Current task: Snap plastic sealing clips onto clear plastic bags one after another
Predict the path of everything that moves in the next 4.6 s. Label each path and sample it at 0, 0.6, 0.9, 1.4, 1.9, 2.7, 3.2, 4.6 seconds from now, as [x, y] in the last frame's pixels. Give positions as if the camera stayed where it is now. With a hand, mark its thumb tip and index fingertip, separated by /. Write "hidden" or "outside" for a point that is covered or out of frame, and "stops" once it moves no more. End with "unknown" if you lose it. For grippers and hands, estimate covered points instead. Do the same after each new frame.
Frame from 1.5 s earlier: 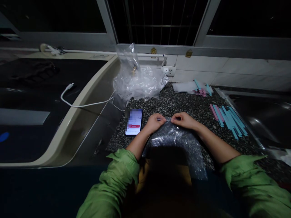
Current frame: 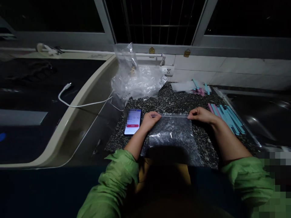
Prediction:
clear plastic zip bag: [172, 137] [172, 138] [173, 138] [172, 140] [173, 140] [173, 141] [173, 142] [174, 128]
left hand: [160, 116]/[160, 117] [161, 117]/[161, 117] [162, 117]/[161, 117] [163, 117]/[163, 118] [164, 118]/[163, 119] [166, 118]/[165, 120] [167, 119]/[166, 120] [162, 114]/[160, 116]
right hand: [187, 118]/[190, 120] [184, 119]/[186, 120] [184, 119]/[186, 120] [182, 121]/[184, 122] [181, 122]/[183, 123] [177, 122]/[179, 123] [176, 123]/[178, 124] [188, 115]/[189, 116]

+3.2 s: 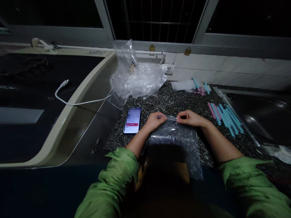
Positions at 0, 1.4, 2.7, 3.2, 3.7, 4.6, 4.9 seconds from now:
clear plastic zip bag: [173, 140] [174, 127] [175, 109] [173, 103] [178, 108] [173, 117] [174, 118]
left hand: [167, 118]/[166, 119] [162, 113]/[160, 115] [158, 113]/[158, 108] [155, 109]/[156, 108] [169, 124]/[170, 124] [178, 139]/[178, 139] [179, 140]/[180, 140]
right hand: [176, 122]/[178, 123] [189, 114]/[189, 115] [193, 103]/[195, 94] [194, 103]/[192, 103] [194, 104]/[192, 104] [185, 103]/[188, 109] [181, 105]/[184, 111]

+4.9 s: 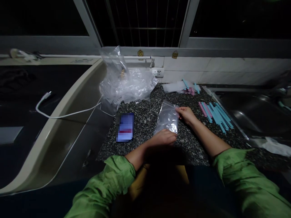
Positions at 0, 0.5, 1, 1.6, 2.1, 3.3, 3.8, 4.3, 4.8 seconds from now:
clear plastic zip bag: [167, 121] [167, 120] [166, 125] [164, 130] [165, 132] [166, 129] [164, 127] [163, 125] [162, 123]
left hand: [173, 142]/[175, 142] [175, 144]/[175, 143] [152, 117]/[147, 110] [157, 109]/[159, 114] [159, 113]/[157, 114] [158, 111]/[156, 112] [156, 110]/[154, 113] [155, 109]/[154, 111] [153, 108]/[152, 110]
right hand: [173, 107]/[177, 112] [175, 108]/[178, 110] [174, 109]/[177, 110] [171, 113]/[172, 114] [170, 113]/[171, 115] [169, 113]/[170, 116] [168, 115]/[169, 118] stops

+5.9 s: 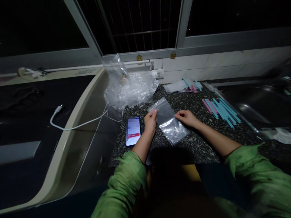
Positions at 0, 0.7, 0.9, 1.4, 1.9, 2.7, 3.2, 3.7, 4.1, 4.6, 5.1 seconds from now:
clear plastic zip bag: [167, 121] [167, 119] [167, 119] [165, 117] [165, 118] [175, 133] [174, 130] [174, 125] [173, 124] [178, 120] [170, 130]
left hand: [157, 109]/[158, 110] [156, 109]/[157, 110] [155, 109]/[156, 109] [152, 108]/[154, 108] [152, 108]/[153, 109] [172, 119]/[171, 121] [172, 118]/[169, 124] [174, 121]/[170, 125] [174, 120]/[168, 125] [176, 123]/[169, 128] [172, 118]/[170, 121]
right hand: [175, 116]/[176, 118] [174, 117]/[177, 120] [174, 117]/[177, 120] [176, 119]/[179, 120] [180, 128]/[182, 127] [177, 117]/[179, 119] [178, 113]/[180, 116] [181, 108]/[183, 110] [182, 107]/[183, 109] [188, 103]/[190, 104] [178, 110]/[179, 113]

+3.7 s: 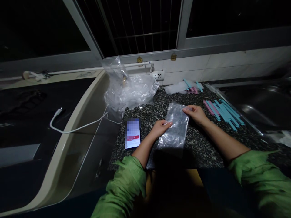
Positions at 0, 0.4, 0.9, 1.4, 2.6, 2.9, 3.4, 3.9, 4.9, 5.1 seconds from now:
clear plastic zip bag: [174, 127] [174, 126] [179, 123] [170, 133] [166, 130] [166, 131] [166, 134] [165, 134] [158, 139] [158, 138]
light blue sealing clip: [213, 110] [213, 110] [213, 110] [213, 110] [207, 98] [182, 107] [172, 112] [169, 115] [154, 120] [155, 121]
left hand: [174, 123]/[170, 127] [174, 123]/[168, 128] [176, 126]/[169, 131] [171, 120]/[170, 124] [164, 117]/[165, 119] [165, 118]/[164, 118] [164, 119]/[163, 119] [164, 121]/[164, 120] [151, 123]/[150, 124] [154, 123]/[153, 127]
right hand: [181, 110]/[183, 112] [182, 109]/[184, 111] [188, 105]/[190, 106] [179, 112]/[180, 115] [208, 109]/[214, 110] [190, 111]/[192, 110] [182, 116]/[182, 115] [180, 118]/[179, 117] [166, 121]/[165, 121] [168, 123]/[168, 122]

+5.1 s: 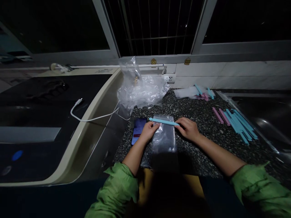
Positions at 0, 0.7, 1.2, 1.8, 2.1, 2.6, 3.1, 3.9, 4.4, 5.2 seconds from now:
clear plastic zip bag: [164, 139] [165, 141] [168, 144] stops
light blue sealing clip: [164, 122] [166, 124] [168, 126] [169, 124] [169, 125] [170, 125] [170, 125] [171, 123] [174, 122] [177, 122]
left hand: [161, 124]/[160, 127] [163, 122]/[163, 129] [170, 126]/[168, 131] [165, 129]/[166, 126] [159, 119]/[166, 125] [163, 119]/[165, 128] stops
right hand: [176, 126]/[175, 124] [177, 128]/[176, 126] [172, 130]/[173, 127] [175, 128]/[174, 126] [175, 129]/[173, 126] [176, 128]/[173, 126] [176, 128]/[173, 126] [177, 126]/[174, 124] [180, 124]/[177, 121] [186, 120]/[184, 118]

